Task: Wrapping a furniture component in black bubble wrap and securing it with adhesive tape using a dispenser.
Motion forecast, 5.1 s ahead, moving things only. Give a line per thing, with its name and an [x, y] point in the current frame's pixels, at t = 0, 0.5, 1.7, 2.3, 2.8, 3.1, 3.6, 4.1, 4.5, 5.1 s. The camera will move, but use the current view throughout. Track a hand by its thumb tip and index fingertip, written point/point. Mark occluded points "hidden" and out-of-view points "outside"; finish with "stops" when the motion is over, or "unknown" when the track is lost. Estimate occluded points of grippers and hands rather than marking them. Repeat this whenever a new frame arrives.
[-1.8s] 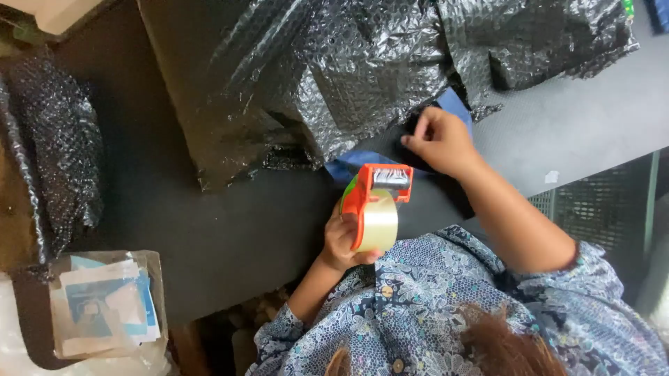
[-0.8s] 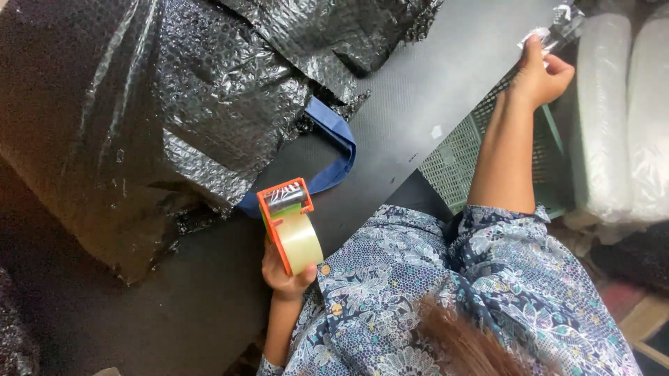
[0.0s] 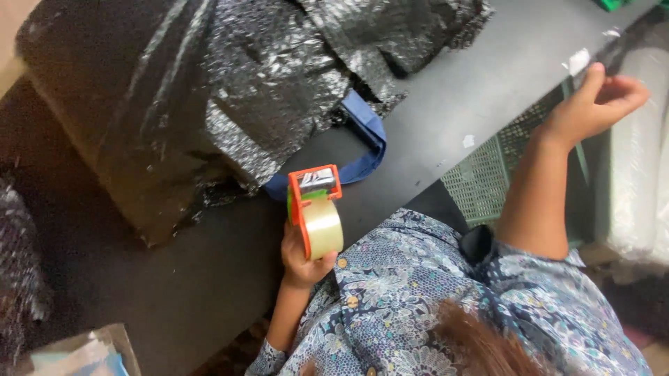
orange tape dispenser with clear tape roll: [316, 212] [313, 219] [313, 236] [329, 251] [353, 238] [312, 229] [309, 194] [315, 196] [314, 195] [304, 201]
strip of clear tape: hidden hidden hidden hidden hidden [456, 142] [571, 86] [556, 95] [555, 89] [555, 89]
left hand: [334, 255]/[319, 214] [346, 251]/[326, 216] [335, 286]/[313, 263] [334, 304]/[324, 280] [367, 284]/[339, 276] [339, 280]/[328, 221] [327, 236]/[313, 214] [333, 236]/[318, 221] [339, 238]/[318, 215] [344, 235]/[314, 209]
right hand: [599, 70]/[611, 83] [309, 196]/[304, 175] [356, 204]/[377, 199] [333, 195]/[349, 179] [375, 178]/[400, 171] [467, 121]/[498, 134] [569, 80]/[575, 108] [553, 84]/[554, 111] [549, 101]/[568, 118] [300, 184]/[301, 174]

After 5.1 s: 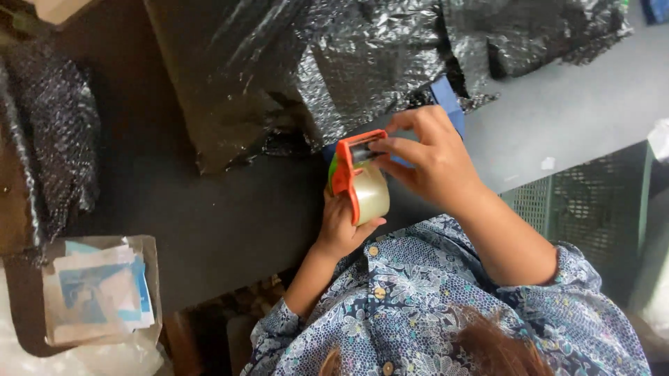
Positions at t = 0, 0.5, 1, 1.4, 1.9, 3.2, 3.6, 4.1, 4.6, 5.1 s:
orange tape dispenser with clear tape roll: [359, 178] [355, 172] [370, 211] [368, 230] [382, 233] [386, 180] [382, 178] [368, 175] [359, 175] [361, 180]
strip of clear tape: hidden hidden hidden hidden hidden [635, 150] [619, 152] [617, 142] stops
left hand: [387, 223]/[367, 189] [377, 216]/[363, 183] [376, 267]/[365, 237] [366, 285]/[359, 251] [381, 282]/[366, 265] [389, 224]/[371, 207] [386, 223]/[373, 197] [381, 223]/[365, 177] [385, 220]/[364, 191] [385, 224]/[369, 198]
right hand: [372, 157]/[378, 147] [384, 175]/[390, 179] [415, 217]/[428, 214] [418, 170]/[438, 159] [410, 186]/[425, 185] [637, 139]/[628, 171] [617, 139]/[609, 164] [575, 143]/[614, 138] [376, 148]/[383, 142] [385, 153]/[395, 159]

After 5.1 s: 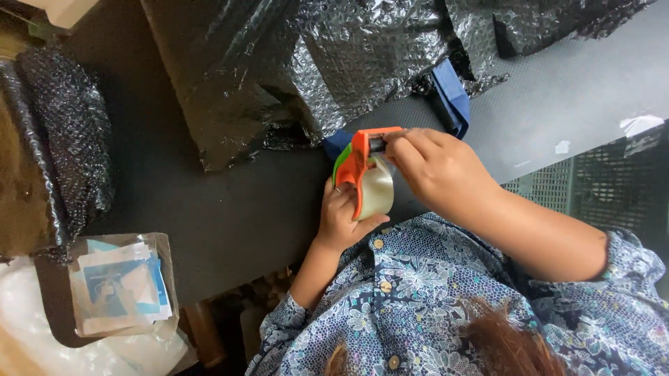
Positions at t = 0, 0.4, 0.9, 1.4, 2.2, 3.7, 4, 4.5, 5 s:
orange tape dispenser with clear tape roll: [365, 173] [372, 188] [373, 223] [379, 235] [302, 149] [350, 170] [349, 168] [358, 208] [366, 217]
strip of clear tape: hidden hidden hidden hidden [597, 126] [591, 149] stops
left hand: [390, 219]/[374, 192] [388, 241]/[376, 215] [376, 272]/[358, 255] [383, 288]/[366, 266] [332, 196]/[308, 175] [383, 217]/[361, 188] [379, 215]/[358, 186] [374, 270]/[361, 227] [373, 285]/[350, 252]
right hand: [384, 147]/[395, 152] [400, 183]/[412, 177] [448, 185]/[469, 178] [409, 183]/[426, 180] [617, 125]/[615, 152] [359, 146]/[368, 142] [369, 154]/[374, 159] [385, 210]/[400, 208] [434, 186]/[453, 189]

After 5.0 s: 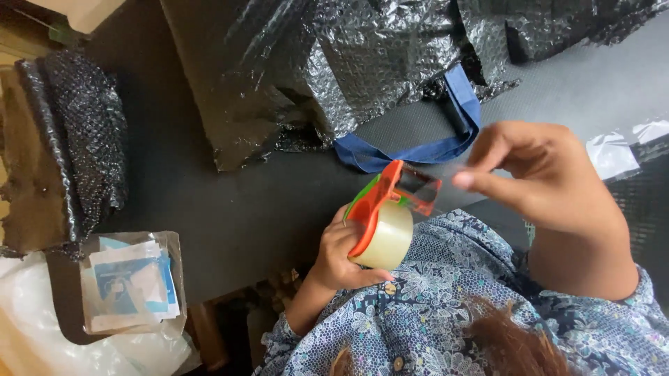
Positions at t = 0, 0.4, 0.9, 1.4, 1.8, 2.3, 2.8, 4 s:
orange tape dispenser with clear tape roll: [387, 216] [381, 225] [378, 231] [387, 236] [386, 238] [329, 209] [176, 223] [178, 232]
strip of clear tape: hidden hidden hidden hidden hidden [499, 168] [556, 162] [546, 166]
left hand: [394, 283]/[369, 251] [375, 273]/[366, 252] [370, 277]/[374, 247] [384, 282]/[374, 265] [385, 286]/[373, 271] [337, 256]/[317, 251] [198, 237]/[191, 259] [343, 153]/[319, 126]
right hand: [459, 184]/[479, 188] [445, 157]/[476, 150] [420, 156]/[440, 149] [406, 187]/[422, 188] [411, 187]/[426, 184] [500, 167]/[500, 161] [564, 170]/[561, 168] [432, 174]/[419, 147]

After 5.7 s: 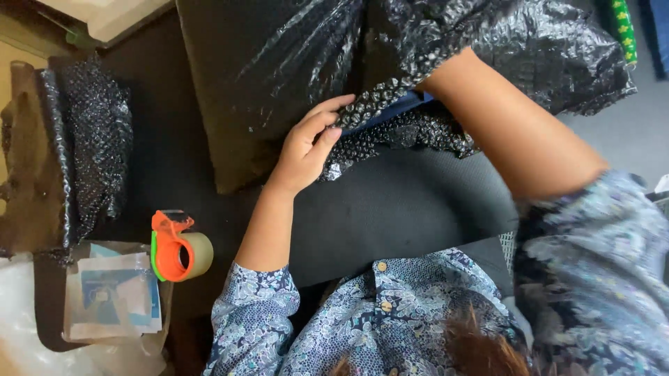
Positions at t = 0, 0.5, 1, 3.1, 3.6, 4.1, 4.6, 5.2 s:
black bubble-wrapped package with blue handle: [382, 73] [376, 73] [372, 74] [370, 78] [358, 69] [367, 74] [363, 74] [361, 75]
strip of clear tape: hidden hidden hidden hidden outside [586, 133] [399, 104] [400, 87]
left hand: [340, 125]/[346, 132] [361, 147]/[368, 144] [380, 151]/[373, 120] [388, 134]/[392, 104] [377, 126]/[388, 102] [369, 119]/[391, 102] [366, 119]/[389, 102] [372, 117]/[393, 101]

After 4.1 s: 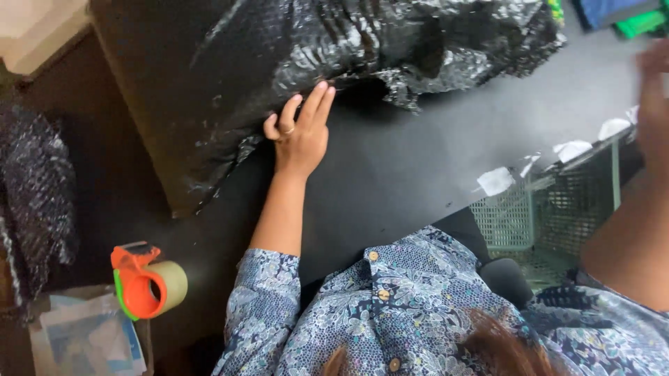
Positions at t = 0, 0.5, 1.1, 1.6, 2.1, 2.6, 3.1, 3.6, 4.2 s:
strip of clear tape: [517, 90] [335, 90] [333, 72] [331, 57] hidden hidden hidden hidden hidden
left hand: [311, 111]/[328, 90] [309, 111]/[326, 89] [314, 107]/[331, 88] [316, 109]/[325, 85] [215, 148]/[177, 130] [175, 189]/[180, 180] [230, 220]/[219, 207] [270, 189]/[249, 171] [245, 162]/[236, 157]
right hand: [607, 59]/[612, 52] [347, 102]/[339, 86] [320, 63]/[341, 63] [334, 68]/[333, 31] [354, 85]/[328, 34] [317, 115]/[298, 76] [261, 179]/[237, 173] [278, 178]/[283, 181] [257, 145]/[225, 120]

